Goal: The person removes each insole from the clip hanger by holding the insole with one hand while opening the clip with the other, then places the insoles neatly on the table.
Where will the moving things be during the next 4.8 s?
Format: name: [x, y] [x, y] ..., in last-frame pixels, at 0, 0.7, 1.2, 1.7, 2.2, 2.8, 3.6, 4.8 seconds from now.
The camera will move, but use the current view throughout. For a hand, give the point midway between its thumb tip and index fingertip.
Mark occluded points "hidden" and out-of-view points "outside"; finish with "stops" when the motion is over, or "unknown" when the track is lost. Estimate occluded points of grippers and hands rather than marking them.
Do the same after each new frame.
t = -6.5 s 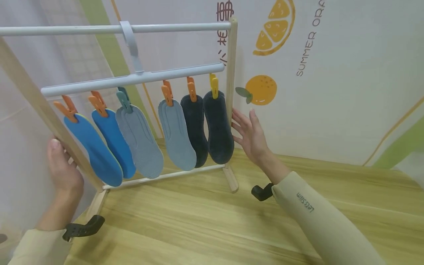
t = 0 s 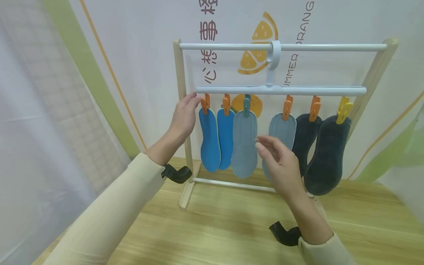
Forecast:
bright blue insole: [209, 140] [209, 140] [209, 140] [212, 151] [210, 153] [207, 158] [203, 163] [209, 211]
left hand: [194, 93] [200, 99] [201, 101] [201, 101] [200, 97] [200, 94] stops
right hand: [255, 142] [223, 147] [224, 150] [215, 161] [207, 168] [205, 167] [206, 169] [212, 212]

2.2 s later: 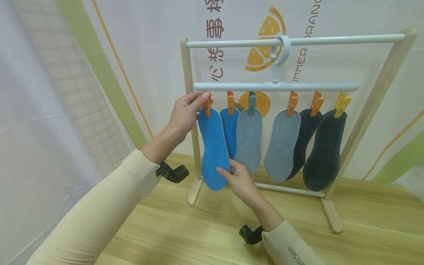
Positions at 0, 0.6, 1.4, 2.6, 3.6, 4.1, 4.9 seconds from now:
bright blue insole: [214, 149] [211, 154] [207, 158] [213, 206] [208, 220] [205, 223] [199, 221]
right hand: [214, 165] [212, 163] [213, 166] [218, 208] [213, 220] [210, 221] [209, 215]

